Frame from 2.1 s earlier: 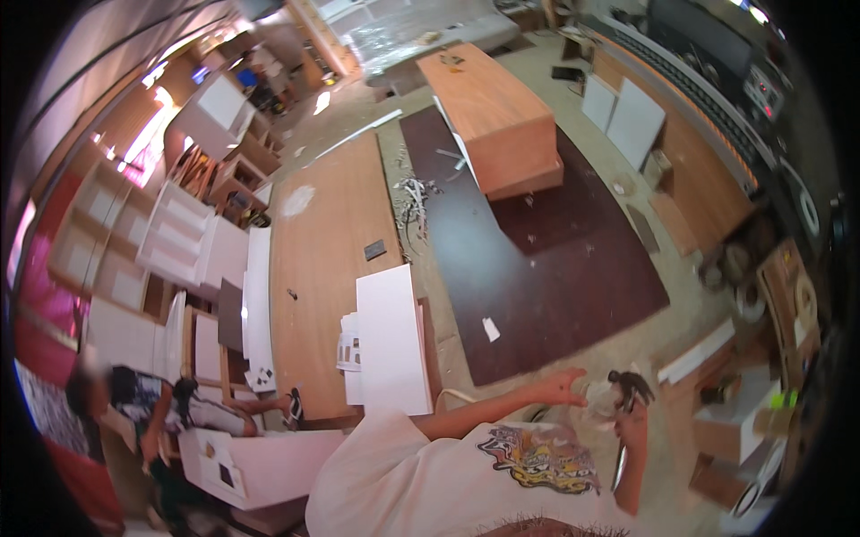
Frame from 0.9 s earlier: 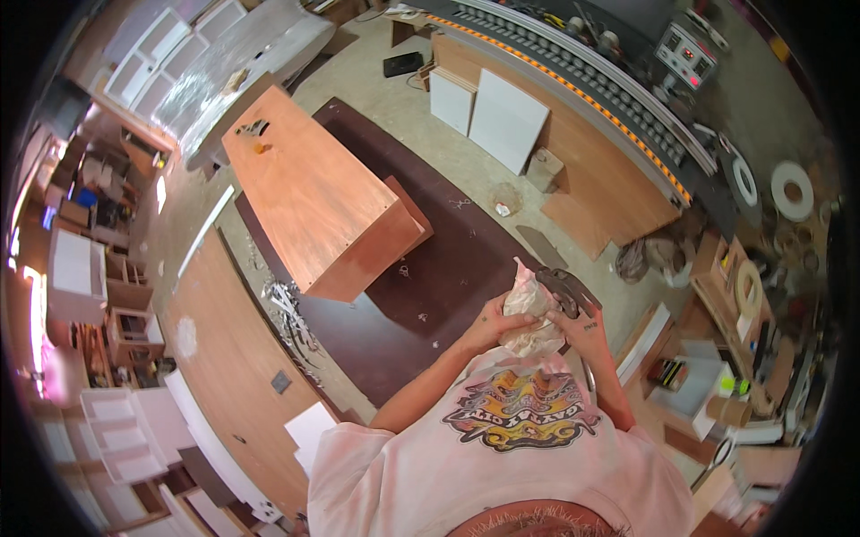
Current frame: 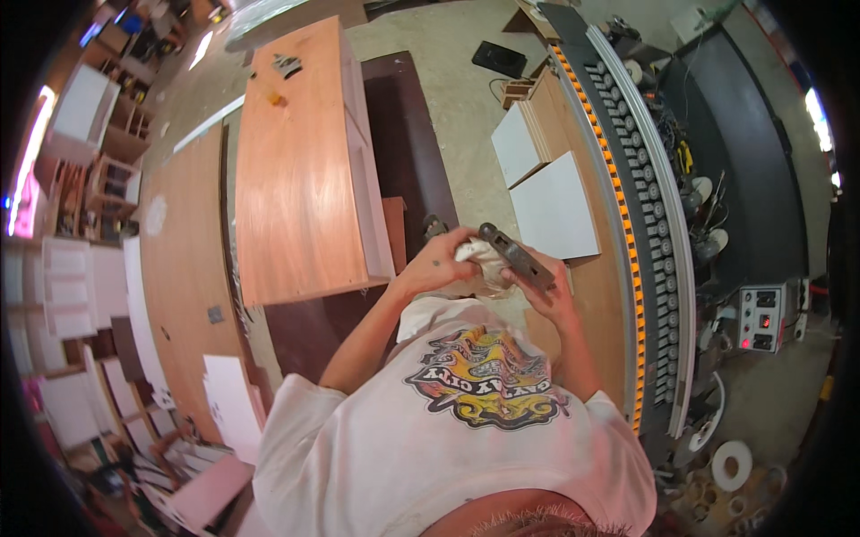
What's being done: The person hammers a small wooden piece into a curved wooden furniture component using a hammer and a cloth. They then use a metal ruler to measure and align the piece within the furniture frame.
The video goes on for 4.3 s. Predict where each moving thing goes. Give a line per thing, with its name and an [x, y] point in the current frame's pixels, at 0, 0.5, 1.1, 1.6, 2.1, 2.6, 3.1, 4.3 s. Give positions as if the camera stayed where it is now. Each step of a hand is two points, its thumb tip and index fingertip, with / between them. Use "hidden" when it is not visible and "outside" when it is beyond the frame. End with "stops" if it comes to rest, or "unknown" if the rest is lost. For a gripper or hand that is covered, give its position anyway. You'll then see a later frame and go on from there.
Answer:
metal claw hammer: [521, 263] [513, 84] [428, 68] [475, 143] [488, 129] [411, 121] [427, 117] [378, 142]
white cloth rag: [486, 262] [470, 99] [410, 104] [447, 166] [427, 167] [349, 199] [345, 196] [360, 154]
left hand: [473, 269]/[476, 245] [447, 118]/[448, 121] [408, 106]/[411, 115] [455, 167]/[453, 182] [430, 168]/[445, 189] [349, 203]/[354, 210] [353, 200]/[352, 209] [364, 158]/[355, 159]
right hand: [505, 273]/[509, 247] [489, 91]/[495, 89] [426, 78]/[428, 79] [484, 142]/[483, 143] [505, 131]/[499, 133] [402, 123]/[406, 125] [418, 108]/[420, 113] [374, 146]/[371, 140]

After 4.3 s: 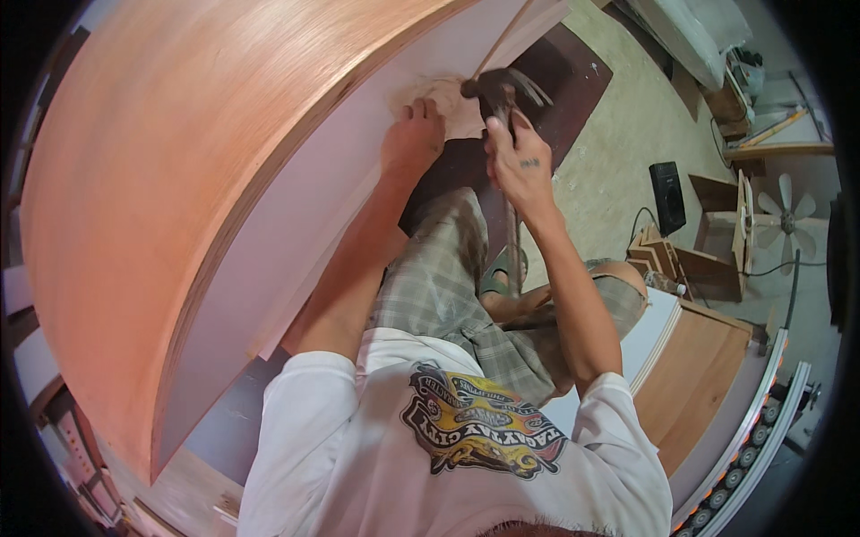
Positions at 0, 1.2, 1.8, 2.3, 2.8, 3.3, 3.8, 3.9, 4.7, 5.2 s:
metal claw hammer: [504, 128] [485, 82] [483, 83] [476, 86] [474, 86] [483, 96] [459, 101] [445, 109] [418, 138] [386, 172]
white cloth rag: [443, 105] [442, 100] [451, 103] [448, 97] [449, 109] [440, 106] [428, 118] [423, 121] [398, 147] [364, 180]
left hand: [442, 119]/[428, 102] [452, 119]/[435, 115] [456, 120]/[438, 117] [459, 119]/[441, 114] [447, 117]/[426, 118] [416, 108]/[411, 100] [413, 120]/[412, 114] [409, 123]/[408, 116] [385, 151]/[386, 144] [354, 191]/[358, 180]
right hand: [490, 125]/[497, 109] [474, 92]/[486, 62] [477, 96]/[487, 67] [473, 102]/[482, 70] [471, 97]/[481, 65] [480, 106]/[492, 76] [455, 121]/[466, 87] [447, 125]/[457, 90] [427, 156]/[428, 122] [399, 197]/[396, 162]

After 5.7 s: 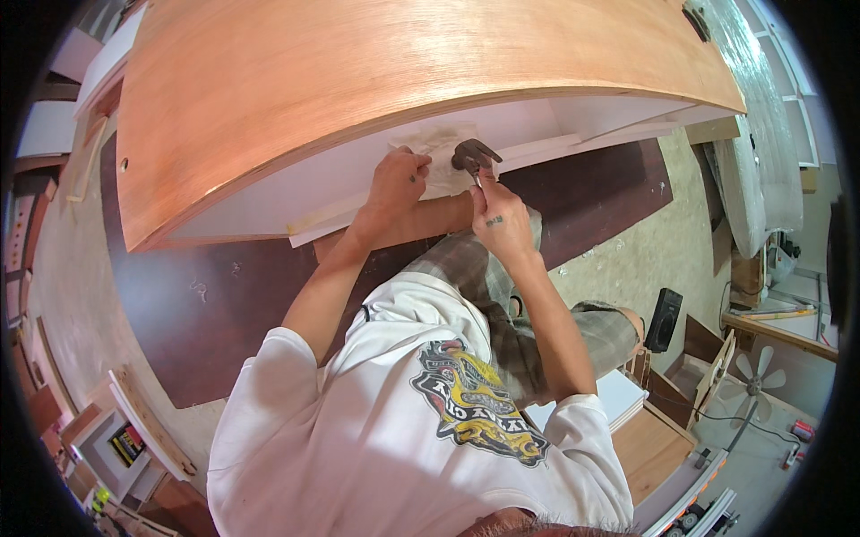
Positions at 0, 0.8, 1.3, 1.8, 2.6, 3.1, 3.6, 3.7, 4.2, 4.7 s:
metal claw hammer: [476, 165] [431, 185] [388, 199] [383, 189] [320, 212] [305, 214] [303, 221] [304, 218] [325, 210] [376, 187]
white cloth rag: [438, 158] [397, 175] [348, 187] [347, 189] [322, 223] [335, 195] [336, 197] [338, 194] [325, 208] [327, 218]
left hand: [424, 171]/[429, 161] [372, 188]/[382, 178] [327, 218]/[331, 201] [354, 219]/[361, 218] [302, 241]/[312, 237] [303, 237]/[312, 235] [292, 242]/[301, 240] [292, 241]/[298, 238] [308, 234]/[314, 233] [322, 217]/[324, 209]
right hand: [478, 189]/[485, 168] [435, 210]/[436, 183] [399, 226]/[393, 195] [392, 218]/[390, 199] [334, 242]/[332, 222] [322, 241]/[318, 220] [320, 247]/[307, 209] [320, 249]/[307, 211] [340, 241]/[335, 209] [388, 219]/[390, 178]

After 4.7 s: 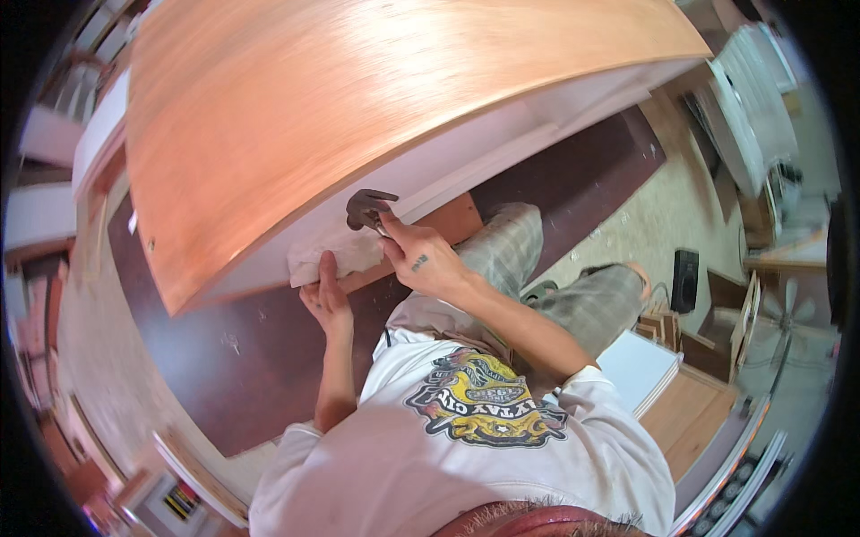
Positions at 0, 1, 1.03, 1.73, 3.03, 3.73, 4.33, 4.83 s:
metal claw hammer: [372, 216] [570, 203] [572, 202] [621, 214] [648, 254] [652, 249] [699, 176] [686, 147]
white cloth rag: [336, 252] [456, 177] [456, 177] [456, 177] [468, 184] [626, 98] [632, 93] [623, 96]
left hand: [331, 253]/[332, 245] [353, 248]/[343, 253] [361, 242]/[350, 248] [545, 131]/[535, 127] [418, 148]/[394, 150] [590, 81]/[579, 77] [590, 92]/[578, 94] [580, 92]/[567, 95]
right hand: [389, 242]/[383, 205] [564, 204]/[575, 186] [566, 201]/[577, 184] [614, 215]/[623, 210] [658, 244]/[660, 240] [656, 242]/[659, 251] [702, 166]/[701, 178] [684, 135]/[682, 140]

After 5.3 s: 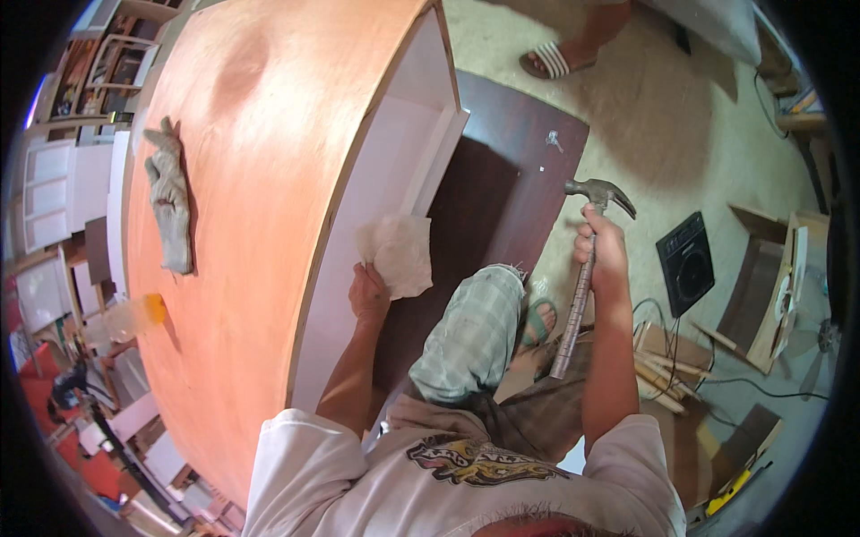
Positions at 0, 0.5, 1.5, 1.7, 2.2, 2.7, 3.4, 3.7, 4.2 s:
metal claw hammer: [591, 244] [640, 267] [606, 298] [613, 293] [579, 268] [490, 150] [465, 114] [460, 111] [443, 107]
white cloth rag: [398, 254] [397, 282] [411, 280] [387, 281] [434, 154] [432, 145] [436, 160] [432, 159] [429, 150]
left hand: [371, 264]/[366, 271] [387, 233]/[369, 217] [444, 114]/[428, 101] [393, 218]/[378, 199] [416, 129]/[394, 126] [449, 137]/[434, 120] [450, 135]/[436, 126] [450, 132]/[434, 122] [417, 121]/[404, 120]
right hand: [588, 204]/[589, 219] [662, 224]/[654, 236] [614, 258]/[615, 264] [616, 262]/[611, 259] [568, 254]/[569, 261] [482, 159]/[489, 143] [464, 126]/[461, 95] [460, 126]/[454, 93] [449, 120]/[442, 90]

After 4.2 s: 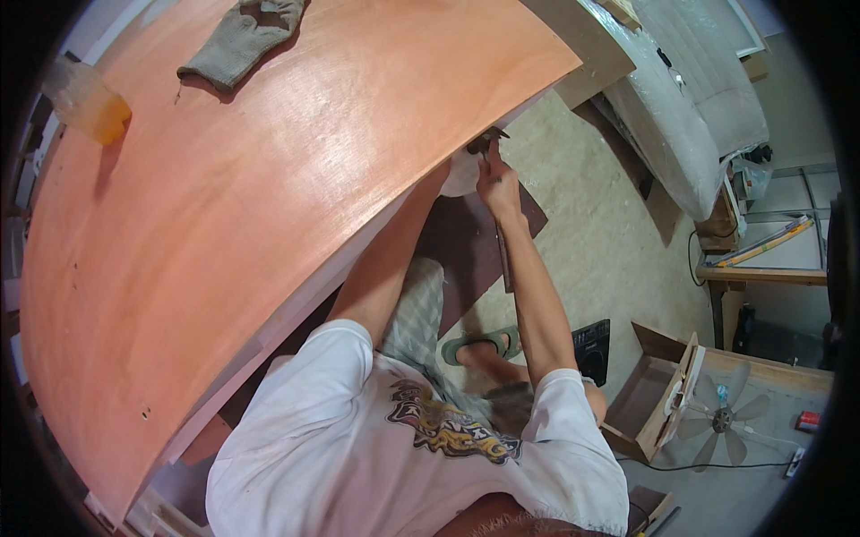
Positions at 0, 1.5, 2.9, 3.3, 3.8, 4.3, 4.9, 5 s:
metal claw hammer: [486, 150] [460, 179] [385, 238] [364, 254] [335, 286] [323, 284] stops
white cloth rag: [461, 173] [436, 200] [367, 255] [338, 275] [310, 306] [294, 323] stops
left hand: [439, 151]/[426, 145] [424, 177]/[415, 166] [358, 233]/[350, 221] [341, 248]/[335, 238] [311, 277]/[305, 264] [294, 287]/[288, 272] [314, 301]/[322, 311] [312, 302]/[321, 314]
right hand: [485, 162]/[494, 138] [456, 201]/[460, 172] [393, 262]/[391, 240] [373, 279]/[370, 261] [348, 312]/[343, 296] [340, 307]/[333, 291] [338, 309]/[332, 293] [334, 315]/[327, 299]

